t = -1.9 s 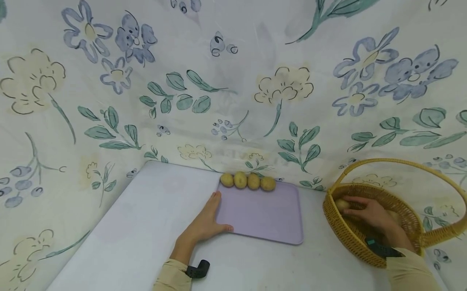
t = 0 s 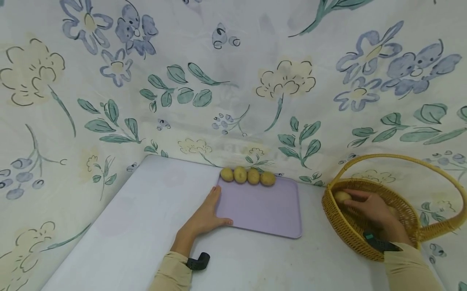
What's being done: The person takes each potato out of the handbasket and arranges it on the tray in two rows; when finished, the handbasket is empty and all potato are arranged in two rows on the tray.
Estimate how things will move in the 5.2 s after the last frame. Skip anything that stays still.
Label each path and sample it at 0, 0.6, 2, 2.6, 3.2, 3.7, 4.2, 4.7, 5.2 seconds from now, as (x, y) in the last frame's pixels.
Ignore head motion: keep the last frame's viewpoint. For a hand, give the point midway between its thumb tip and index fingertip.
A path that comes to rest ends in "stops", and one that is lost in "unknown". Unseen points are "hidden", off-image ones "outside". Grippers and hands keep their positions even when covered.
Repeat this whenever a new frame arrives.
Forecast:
yellow potato: (342, 197) (349, 193) (279, 187) (242, 185) (223, 186) stops
right hand: (339, 196) (345, 192) (277, 186) (238, 183) (218, 183) (217, 182) (218, 183) (230, 185) (254, 187)

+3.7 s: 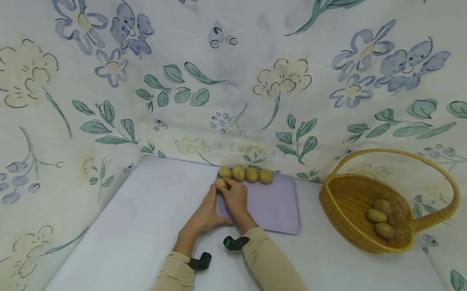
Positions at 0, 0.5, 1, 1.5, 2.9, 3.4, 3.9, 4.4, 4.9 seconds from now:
yellow potato: (384, 207) (384, 207) (384, 207) (384, 207) hidden hidden (368, 200) (357, 196) (357, 196)
right hand: (215, 181) (216, 182) (228, 184) (253, 185) (355, 183) (387, 179) (384, 180) (370, 180) (373, 178)

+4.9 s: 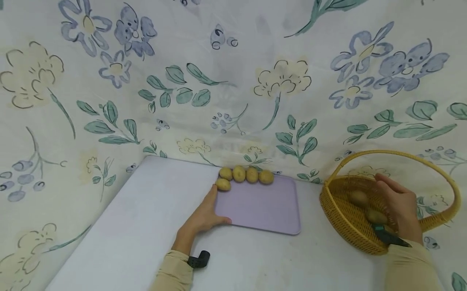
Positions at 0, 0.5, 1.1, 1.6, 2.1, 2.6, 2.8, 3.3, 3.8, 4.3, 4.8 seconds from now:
yellow potato: (358, 198) (358, 198) (360, 198) (360, 198) (359, 196) (355, 190) (356, 188) (350, 187) (313, 190) (263, 191) (243, 186)
right hand: (373, 179) (368, 185) (360, 190) (355, 194) (355, 193) (354, 187) (354, 185) (348, 183) (310, 189) (259, 189) (237, 184)

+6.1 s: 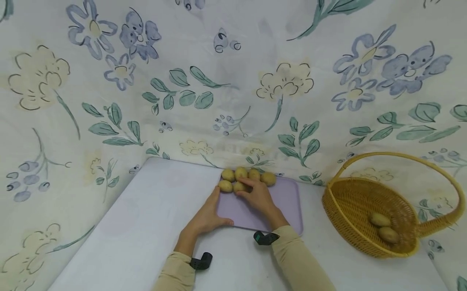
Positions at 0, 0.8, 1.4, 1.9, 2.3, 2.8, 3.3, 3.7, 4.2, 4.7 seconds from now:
yellow potato: (380, 220) (380, 220) (380, 220) (380, 220) (380, 220) (380, 220) (379, 219) (377, 218) (369, 210) (366, 207)
right hand: (233, 185) (249, 181) (301, 198) (349, 206) (365, 208) (367, 209) (365, 214) (364, 213) (362, 204) (359, 203)

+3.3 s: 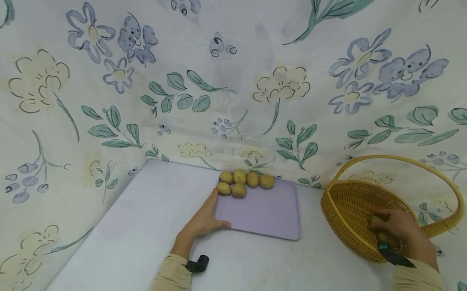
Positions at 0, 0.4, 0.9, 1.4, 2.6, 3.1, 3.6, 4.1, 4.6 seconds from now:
yellow potato: (377, 223) (375, 222) (367, 213) (364, 210) (326, 204) (303, 199) (286, 194) (264, 191) (252, 191)
right hand: (364, 217) (363, 216) (360, 207) (358, 206) (321, 200) (297, 196) (280, 191) (259, 189) (244, 190)

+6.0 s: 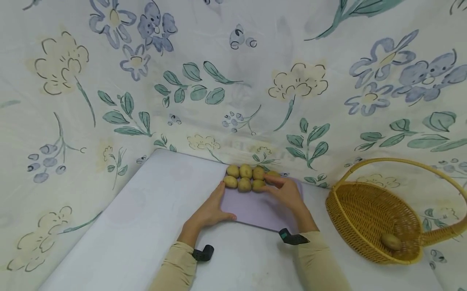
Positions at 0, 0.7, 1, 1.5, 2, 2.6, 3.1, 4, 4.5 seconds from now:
yellow potato: (392, 242) (392, 242) (392, 242) (392, 242) (392, 242) (392, 242) (388, 240) (375, 222) (361, 206)
right hand: (258, 182) (319, 206) (354, 219) (379, 225) (382, 229) (374, 229) (373, 236) (367, 216) (355, 201)

